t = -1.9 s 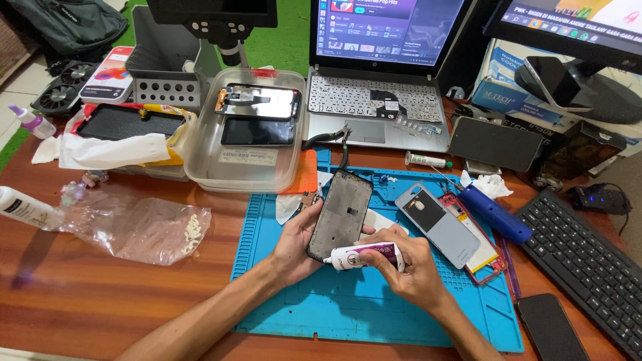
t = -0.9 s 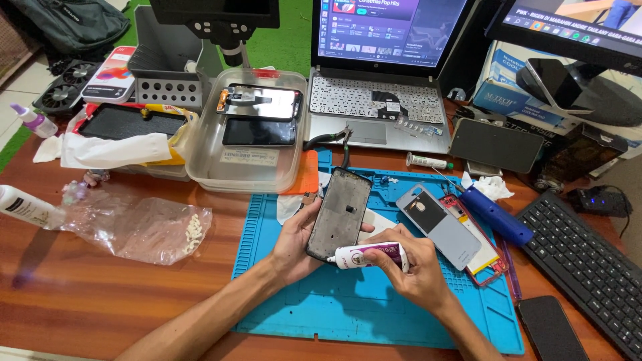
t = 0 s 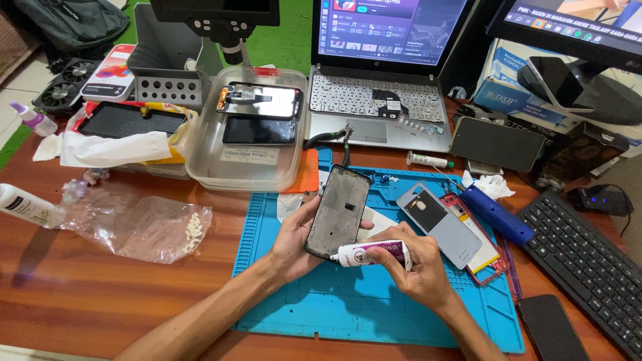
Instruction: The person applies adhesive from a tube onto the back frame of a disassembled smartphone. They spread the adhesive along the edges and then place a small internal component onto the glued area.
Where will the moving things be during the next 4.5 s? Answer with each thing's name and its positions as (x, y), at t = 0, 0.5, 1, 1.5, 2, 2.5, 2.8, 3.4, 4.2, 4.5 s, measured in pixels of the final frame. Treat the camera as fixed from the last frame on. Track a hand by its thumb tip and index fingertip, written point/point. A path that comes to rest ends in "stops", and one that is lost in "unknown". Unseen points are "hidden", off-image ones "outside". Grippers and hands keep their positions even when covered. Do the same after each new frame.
black and grey phone frame: (338, 213) (337, 212) (335, 212) (336, 211) (334, 210) (333, 209) (335, 213) (325, 207) (320, 199) (317, 198)
white and purple adhesive tube: (373, 255) (374, 254) (376, 255) (377, 254) (379, 254) (382, 252) (417, 223) (431, 195) (466, 185) (468, 187)
left hand: (320, 193)/(359, 197) (320, 193)/(359, 194) (320, 192)/(360, 194) (319, 191)/(360, 195) (316, 191)/(357, 193) (315, 190)/(354, 190) (316, 193)/(348, 189) (305, 187)/(341, 182) (297, 182)/(335, 179) (295, 181)/(333, 180)
right hand: (369, 258)/(365, 243) (369, 259)/(365, 244) (370, 256)/(366, 246) (373, 256)/(367, 245) (374, 256)/(369, 243) (378, 253)/(373, 244) (422, 220)/(410, 219) (468, 197)/(424, 188) (446, 201)/(471, 180) (445, 202)/(466, 191)

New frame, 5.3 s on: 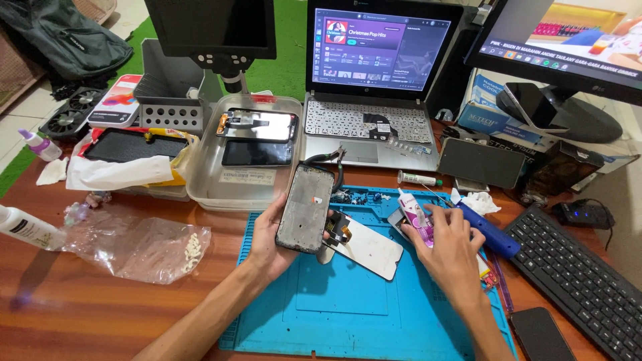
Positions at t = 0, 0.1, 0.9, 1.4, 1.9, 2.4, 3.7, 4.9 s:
black and grey phone frame: (305, 208) (305, 207) (321, 223) (347, 284) stops
white and purple adhesive tube: (416, 219) (413, 218) (395, 227) (403, 225) (389, 230) (388, 233) (379, 243) (340, 253)
small black tube cap: hidden hidden hidden hidden hidden hidden (363, 245) (390, 236)
left hand: (285, 192)/(315, 185) (281, 192)/(310, 183) (295, 198)/(331, 200) (349, 252)/(359, 249) (337, 237)/(334, 240) (335, 241)/(341, 222) (345, 243)/(354, 230) (353, 251)/(359, 250)
right hand: (405, 227)/(425, 207) (394, 227)/(415, 200) (381, 240)/(391, 212) (392, 231)/(402, 205) (376, 238)/(390, 207) (375, 242)/(377, 220) (367, 253)/(361, 242) (393, 238)/(388, 250)

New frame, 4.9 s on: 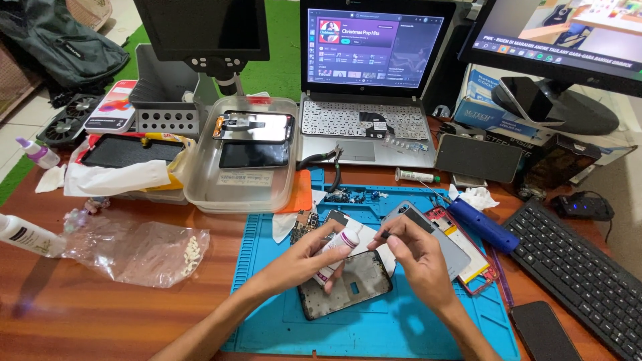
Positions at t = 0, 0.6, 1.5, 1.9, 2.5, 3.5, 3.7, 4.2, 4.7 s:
white and purple adhesive tube: (335, 253) (333, 252) (337, 255) (336, 255) (337, 255) (337, 257) (337, 257) (343, 249) (394, 192)
small black tube cap: (385, 235) (382, 247) (382, 249) (382, 249) (382, 251) (369, 254) (366, 254) (370, 249) (415, 213)
left hand: (348, 251)/(355, 249) (351, 263)/(351, 246) (352, 267)/(353, 249) (352, 269)/(354, 251) (352, 269)/(353, 254) (352, 264)/(350, 242) (353, 264)/(350, 240) (353, 264)/(354, 224) (325, 228)/(323, 228)
right hand: (388, 237)/(384, 249) (385, 241)/(392, 261) (384, 241)/(380, 264) (385, 243)/(372, 263) (384, 247)/(362, 250) (363, 263)/(365, 252) (366, 260)/(367, 257) (369, 257)/(369, 251) (420, 209)/(411, 220)

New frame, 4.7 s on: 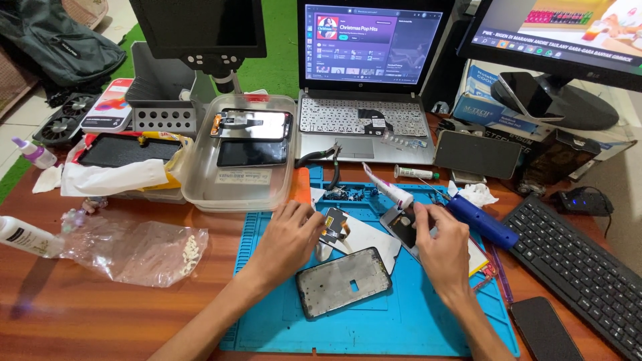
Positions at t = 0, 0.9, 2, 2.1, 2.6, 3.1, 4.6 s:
small black tube cap: (412, 210) (385, 211) stops
silver-backed phone display with flex cable: (361, 238) (361, 238) (354, 236) (354, 237) (357, 240) (379, 211) (344, 221)
left hand: (323, 226)/(320, 226) (330, 247)/(325, 240) (328, 246)/(329, 238) (329, 247)/(328, 239) (328, 246)/(328, 236) (324, 224)/(330, 216) (329, 231)/(330, 231)
right hand: (417, 205)/(409, 216) (373, 242)/(377, 227) (370, 238)/(368, 229) (369, 238)/(367, 231) (368, 237)/(363, 225) (405, 211)/(395, 198) (376, 259)/(389, 199)

